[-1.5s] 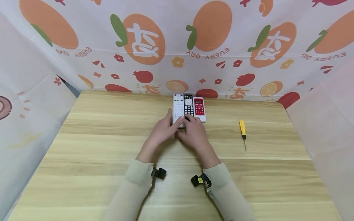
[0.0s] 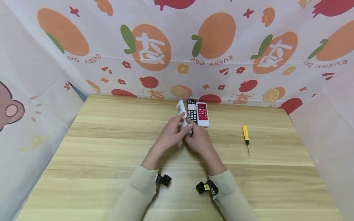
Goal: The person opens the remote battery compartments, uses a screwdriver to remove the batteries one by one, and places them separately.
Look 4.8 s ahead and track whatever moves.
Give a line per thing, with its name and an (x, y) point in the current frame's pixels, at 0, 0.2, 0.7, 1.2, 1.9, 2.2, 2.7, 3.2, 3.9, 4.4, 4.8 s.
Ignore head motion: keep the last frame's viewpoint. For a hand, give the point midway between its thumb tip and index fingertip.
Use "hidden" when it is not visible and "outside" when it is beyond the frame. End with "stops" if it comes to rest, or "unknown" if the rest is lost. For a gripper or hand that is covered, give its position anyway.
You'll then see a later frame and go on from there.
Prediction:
white remote control: (184, 117) (184, 117) (186, 120) (187, 124) (186, 129) (185, 131) (182, 134) (181, 134) (182, 135) stops
white battery cover: hidden hidden (198, 124) (200, 126) (199, 128) (199, 131) (196, 133) (194, 134) (195, 134) (203, 131) (222, 121)
left hand: (178, 119) (180, 119) (182, 121) (186, 126) (182, 129) (182, 133) (183, 134) (183, 136) (182, 137) stops
right hand: (174, 125) (176, 124) (186, 120) (192, 119) (190, 121) (183, 125) (180, 128) (177, 129) (181, 128) (188, 130) (213, 121)

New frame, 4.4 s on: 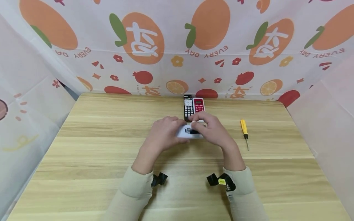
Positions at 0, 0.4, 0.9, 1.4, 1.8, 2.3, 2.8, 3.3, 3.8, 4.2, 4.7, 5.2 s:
white remote control: (180, 131) (179, 132) (180, 132) (181, 134) (181, 137) (180, 142) stops
yellow-handled screwdriver: (245, 133) hidden hidden hidden (247, 128) (245, 131) (220, 116) (198, 124) (197, 129) (196, 134) (197, 146) (194, 145)
white battery cover: (199, 123) (219, 114) (232, 127) (231, 130) (234, 133) stops
small dark battery: (194, 130) (195, 130) (195, 131) (195, 132) (194, 137) (193, 140) (193, 140) (193, 140) (192, 140) (191, 140) stops
small dark battery: (194, 132) (195, 133) (195, 133) (195, 135) (194, 139) (193, 143) (193, 143) (193, 143) (192, 143) (191, 142) stops
left hand: (178, 134) (179, 134) (179, 135) (180, 136) (179, 141) (178, 145) (177, 145) stops
right hand: (184, 124) (210, 115) (223, 129) (224, 131) (235, 122) (236, 122) (212, 106) (189, 118) (186, 129) (185, 137) (187, 149) (185, 148)

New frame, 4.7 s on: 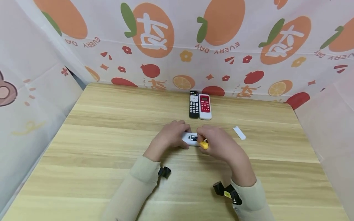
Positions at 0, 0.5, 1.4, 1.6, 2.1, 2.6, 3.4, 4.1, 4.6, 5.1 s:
yellow-handled screwdriver: (203, 143) (200, 142) (204, 137) (205, 136) (206, 136) (206, 132) (204, 134) (208, 134) (205, 137) (205, 137)
small dark battery: (195, 137) (194, 136) (195, 135) (195, 134) (191, 123) stops
right hand: (191, 145) (190, 144) (193, 138) (194, 138) (195, 137) (194, 133) (192, 134) (195, 137) (193, 139) (192, 139)

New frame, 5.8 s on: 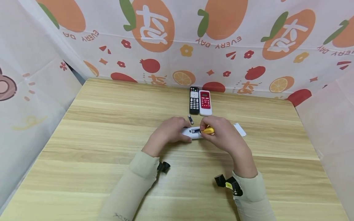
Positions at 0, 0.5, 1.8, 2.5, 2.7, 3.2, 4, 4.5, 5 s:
white remote control: (183, 133) (183, 133) (184, 134) (184, 137) (177, 134) (167, 112) (158, 102) stops
yellow-handled screwdriver: (206, 131) (207, 130) (208, 129) (223, 120) (224, 118) (226, 116) (229, 118) stops
small dark battery: (196, 131) (197, 130) (199, 123) stops
left hand: (182, 135) (182, 136) (181, 138) (179, 140) (172, 135) (163, 114) (153, 108) (153, 106) (155, 109)
right hand: (193, 133) (193, 133) (194, 131) (212, 117) (213, 111) (214, 107) (217, 107) stops

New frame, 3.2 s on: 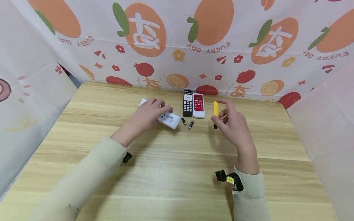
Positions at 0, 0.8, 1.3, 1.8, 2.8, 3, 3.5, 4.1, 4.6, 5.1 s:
white remote control: (160, 114) (152, 105) stops
yellow-handled screwdriver: (216, 118) (220, 119) (222, 119) (221, 120) (228, 121) (234, 123) (235, 128) stops
left hand: (156, 116) (147, 110) (147, 109) (149, 112) (184, 111) (186, 109) (187, 106) (181, 103) (177, 96) (180, 102)
right hand: (205, 109) (208, 109) (211, 109) (209, 110) (218, 114) (224, 117) (226, 122) (227, 121) (226, 115) (205, 112)

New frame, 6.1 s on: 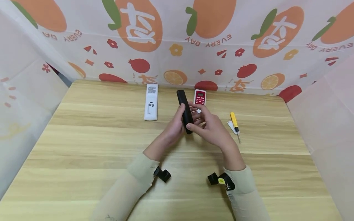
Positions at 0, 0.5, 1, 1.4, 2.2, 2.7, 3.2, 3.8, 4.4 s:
black remote control: (185, 112) (194, 114) (190, 121) (187, 123) (186, 125) (185, 126) (184, 127) (185, 132) (184, 137)
black battery cover: (188, 124) (204, 121) (201, 124) (200, 123) (198, 124) (198, 125) (201, 126) (218, 122) (220, 122)
left hand: (179, 104) (174, 99) (183, 122) (181, 126) (183, 126) (183, 129) (182, 129) (179, 137) (178, 141)
right hand: (180, 115) (189, 118) (186, 123) (183, 121) (185, 121) (185, 123) (186, 124) (207, 115) (209, 122)

